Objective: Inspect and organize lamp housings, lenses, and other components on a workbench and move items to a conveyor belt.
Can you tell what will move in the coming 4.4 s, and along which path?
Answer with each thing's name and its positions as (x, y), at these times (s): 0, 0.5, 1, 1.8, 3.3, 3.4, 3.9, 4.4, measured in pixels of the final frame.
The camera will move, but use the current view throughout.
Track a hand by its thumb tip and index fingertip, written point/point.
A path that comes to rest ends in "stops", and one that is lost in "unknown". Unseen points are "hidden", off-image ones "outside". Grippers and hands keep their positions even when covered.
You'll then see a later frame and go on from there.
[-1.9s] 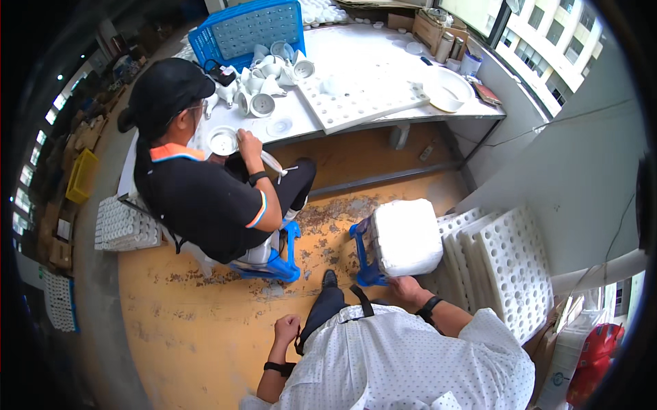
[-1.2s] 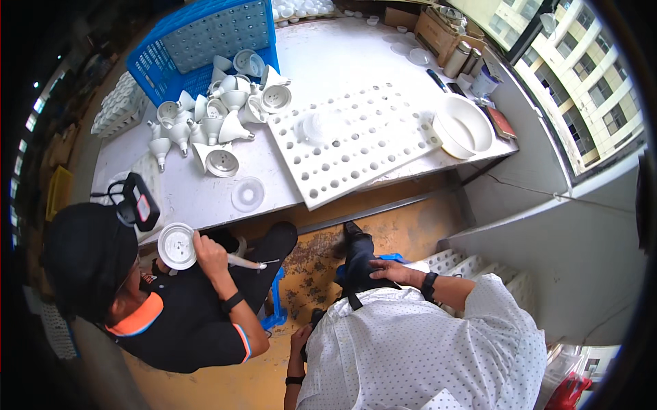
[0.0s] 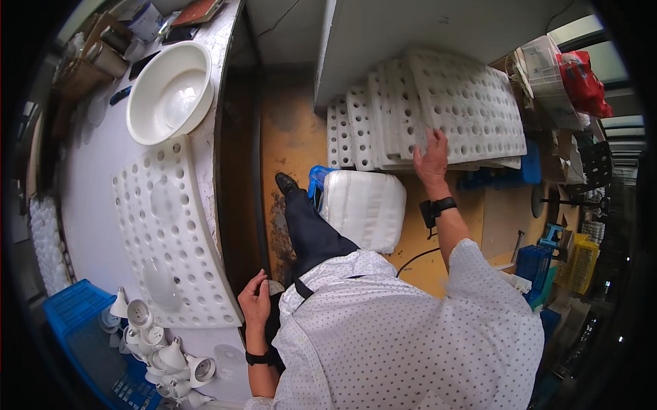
stained white perforated foam tray: (360, 128) (359, 132) (373, 132) (372, 121) (87, 74) (75, 148) (106, 203) (114, 209)
white perforated foam tray: (166, 238) (166, 238) (166, 238) (166, 238) (166, 238) (166, 238) (166, 238) (187, 237)
left hand: (264, 281)/(264, 275) (266, 242)/(269, 238) (337, 188)/(335, 174) (380, 161)/(379, 162) (219, 235)/(221, 226) (219, 245)/(219, 235) (242, 283)/(241, 282) (239, 294)/(231, 315)
right hand: (413, 152)/(423, 135) (395, 171)/(400, 167) (409, 169)/(411, 168) (466, 180)/(463, 180) (117, 202)/(111, 187) (119, 228)/(113, 215) (122, 245)/(130, 247) (150, 171)/(140, 153)

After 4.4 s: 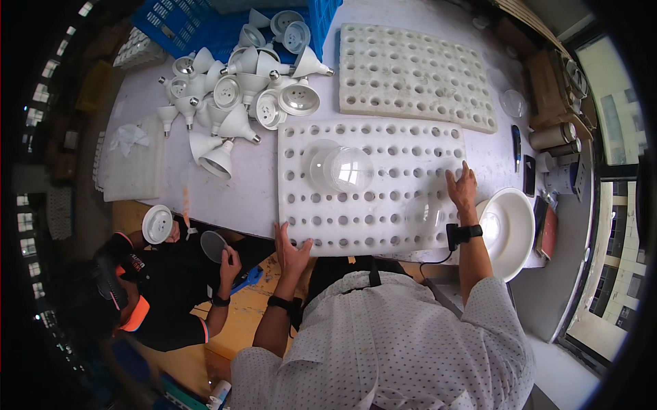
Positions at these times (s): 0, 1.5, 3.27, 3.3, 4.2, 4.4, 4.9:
clear round textured lens: (490, 231) (484, 231) (389, 215) (389, 214) (408, 325) (422, 320) (428, 308)
clear round textured lens: hidden hidden hidden hidden (400, 208) (410, 209) (415, 201)
clear round textured lens: hidden hidden (379, 247) (380, 246) (388, 226) (401, 224) (403, 216)
left hand: (309, 241)/(285, 222) (343, 253)/(344, 244) (380, 223)/(379, 216) (382, 224)/(381, 216) (385, 212)/(390, 202) (399, 213)/(405, 200) (406, 204)/(391, 182)
right hand: (447, 173)/(464, 162) (490, 241)/(504, 228) (383, 243)/(397, 202) (385, 243)/(397, 201) (437, 350)/(391, 300) (449, 337)/(412, 295) (453, 316)/(427, 291)

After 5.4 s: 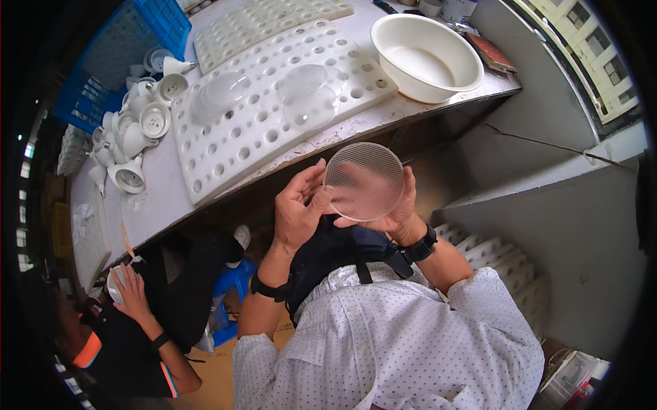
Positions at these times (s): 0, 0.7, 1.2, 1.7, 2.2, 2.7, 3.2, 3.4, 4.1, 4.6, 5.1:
clear round textured lens: (363, 181) (274, 263) (276, 260) (263, 262) (262, 276) (220, 93) (226, 91) stops
clear round textured lens: (303, 82) (303, 82) (303, 82) (303, 82) (303, 82) (303, 82) (303, 82) (303, 82) (301, 125) (275, 201) (269, 226)
left hand: (329, 186)/(324, 168) (268, 275)/(272, 267) (268, 274)/(272, 267) (250, 278)/(262, 267) (260, 278)/(288, 270) (268, 263)/(275, 255) (280, 260)/(286, 254) (291, 256)/(297, 251) (296, 250)/(301, 244) (270, 252)/(274, 243) (265, 260)/(271, 252)
right hand: (411, 163)/(340, 164) (287, 240)/(278, 244) (275, 224)/(275, 229) (294, 261)/(271, 240) (328, 335)/(216, 245) (235, 108)/(234, 65) (264, 95)/(269, 59) (300, 101)/(301, 62) (336, 85)/(265, 100) (294, 158)/(239, 186) (280, 186)/(233, 213)

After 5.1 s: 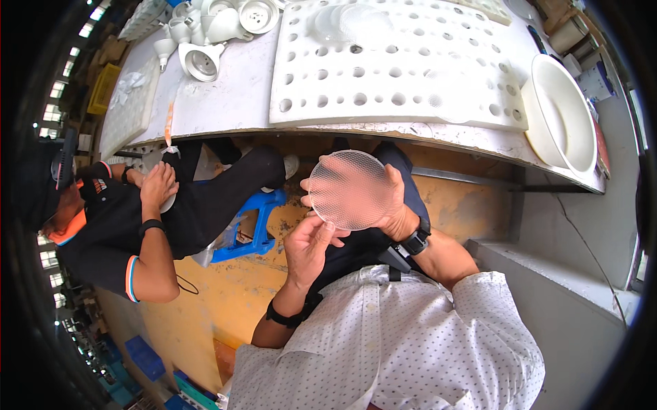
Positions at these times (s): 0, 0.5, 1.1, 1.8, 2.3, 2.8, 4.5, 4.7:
clear round textured lens: (350, 190) (460, 336) (409, 48) (358, 40) (362, 33) (367, 26) stops
white cone-shaped lamp: (162, 197) (162, 197) (162, 197) (162, 197) (162, 197) (162, 197) (318, 77) (316, 77)
left hand: (329, 222)/(337, 215) (304, 269)/(318, 260) (338, 231)/(343, 227) (344, 232)/(343, 228) (342, 232)/(344, 228) (353, 227)/(353, 222) (335, 166)/(327, 150) (321, 167)/(306, 148)
right hand: (395, 162)/(321, 158) (536, 300)/(429, 364) (426, 37)/(402, 12) (346, 68)/(336, 27) (344, 86)/(335, 46) (328, 65)/(344, 17) (316, 111)/(333, 37) (319, 119)/(350, 33)

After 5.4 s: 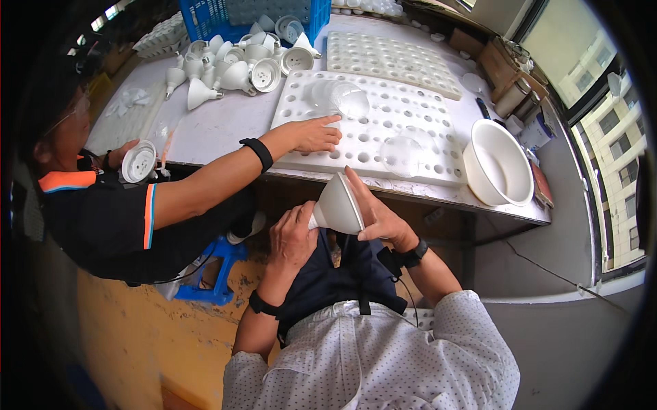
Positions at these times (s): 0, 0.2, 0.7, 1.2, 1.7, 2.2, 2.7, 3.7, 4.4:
white cone-shaped lamp: (338, 207) (342, 208) (337, 207) (337, 211) (340, 214) (339, 219) (343, 218) (462, 24) (439, 36)
left hand: (312, 224)/(313, 201) (319, 225)/(318, 205) (330, 228)/(320, 211) (332, 237)/(325, 225) (334, 239)/(334, 234) (324, 236)/(337, 242) (331, 242)/(343, 242) (351, 159)/(354, 153) (347, 172)/(342, 171)
right hand: (361, 241)/(348, 169) (366, 244)/(352, 172) (351, 253)/(347, 179) (348, 256)/(343, 184) (352, 255)/(345, 183) (357, 258)/(346, 191) (352, 249)/(347, 196) (473, 38)/(482, 28) (438, 47)/(444, 36)

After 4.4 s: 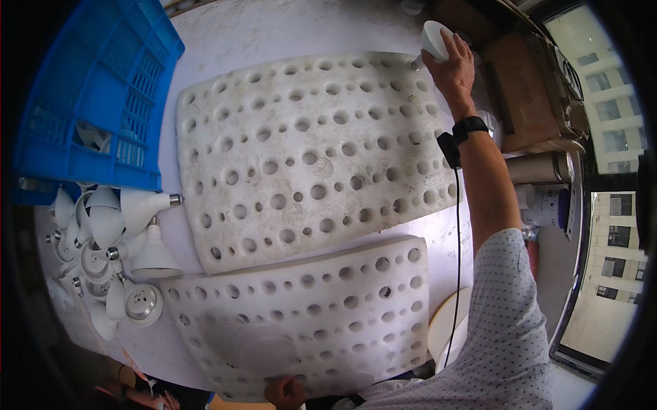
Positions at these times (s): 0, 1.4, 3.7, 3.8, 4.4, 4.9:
stained white perforated foam tray: (313, 156) (311, 165) (323, 395) stops
clear round textured lens: (349, 378) (349, 378) outside outside outside outside
white cone-shaped lamp: (435, 43) (435, 64) (435, 64) (435, 64) hidden hidden
left hand: (296, 380)/(291, 377) (295, 378)/(292, 377) outside outside outside outside
right hand: (426, 54)/(442, 30) (407, 163)/(418, 133) outside outside outside outside

